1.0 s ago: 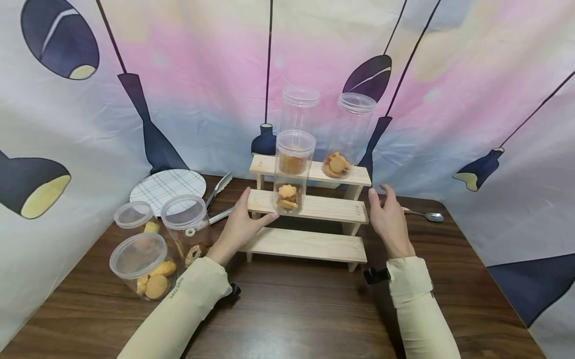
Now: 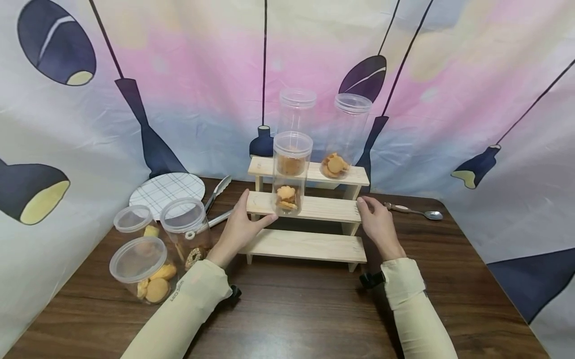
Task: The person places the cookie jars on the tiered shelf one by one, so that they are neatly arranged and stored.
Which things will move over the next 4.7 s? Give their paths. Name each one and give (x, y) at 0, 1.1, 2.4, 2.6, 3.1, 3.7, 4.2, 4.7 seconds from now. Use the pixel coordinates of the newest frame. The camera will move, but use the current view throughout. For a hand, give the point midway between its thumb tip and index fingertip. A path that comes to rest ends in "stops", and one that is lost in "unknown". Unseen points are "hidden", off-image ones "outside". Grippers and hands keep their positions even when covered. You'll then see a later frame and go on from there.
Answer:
tall clear jar with ring-shaped chocolate cookie: (189, 236) (189, 236) (189, 236) (189, 236) (192, 236) (192, 237) (194, 236) (200, 233)

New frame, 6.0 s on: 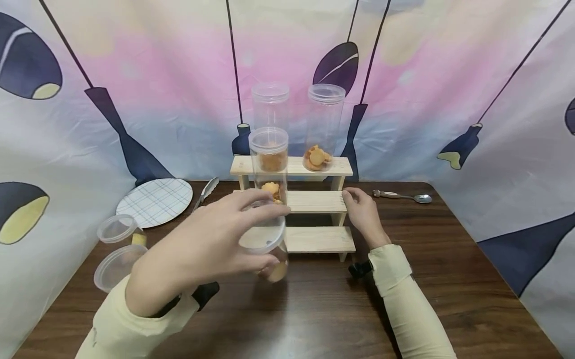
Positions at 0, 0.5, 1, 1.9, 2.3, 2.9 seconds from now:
tall clear jar with ring-shaped chocolate cookie: (267, 247) (307, 217) (321, 191) (326, 178) stops
left hand: (275, 235) (318, 208) (331, 181) (339, 166) (340, 160) (338, 147)

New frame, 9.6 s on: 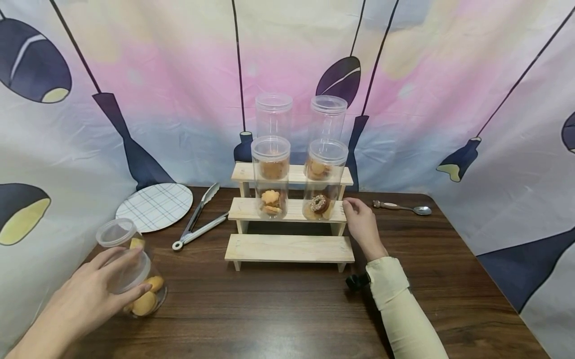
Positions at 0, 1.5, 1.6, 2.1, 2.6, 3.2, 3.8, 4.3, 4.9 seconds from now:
short wide clear jar with round golden cookies: (136, 283) (204, 251) (210, 248) (246, 243) (266, 239) (269, 239) stops
left hand: (139, 268) (209, 242) (215, 242) (251, 238) (272, 235) (277, 233) stops

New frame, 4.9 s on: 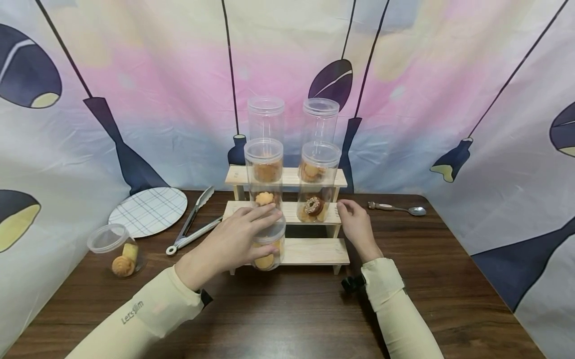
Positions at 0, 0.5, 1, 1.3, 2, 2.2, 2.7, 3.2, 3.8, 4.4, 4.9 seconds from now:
left hand: (273, 233) (274, 234) (253, 233) (220, 227) (143, 222) (132, 223) (124, 223) (128, 227) (127, 232) stops

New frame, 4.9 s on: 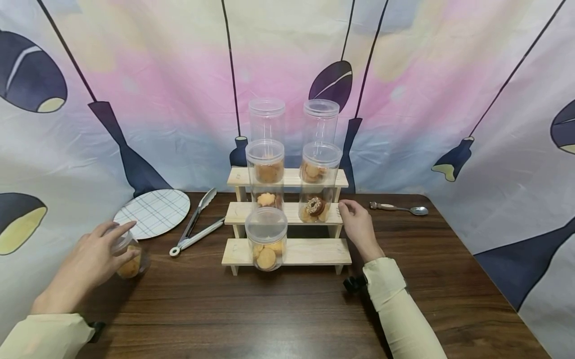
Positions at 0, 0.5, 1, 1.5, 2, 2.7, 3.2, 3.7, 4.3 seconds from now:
small clear jar with round cookie and yellow pastry: (123, 252) (123, 253) (122, 254) (130, 249) (150, 255) (185, 262) (227, 268) (264, 263) (303, 248)
left hand: (128, 235) (128, 236) (126, 237) (132, 235) (152, 240) (189, 251) (231, 257) (270, 257) (311, 249)

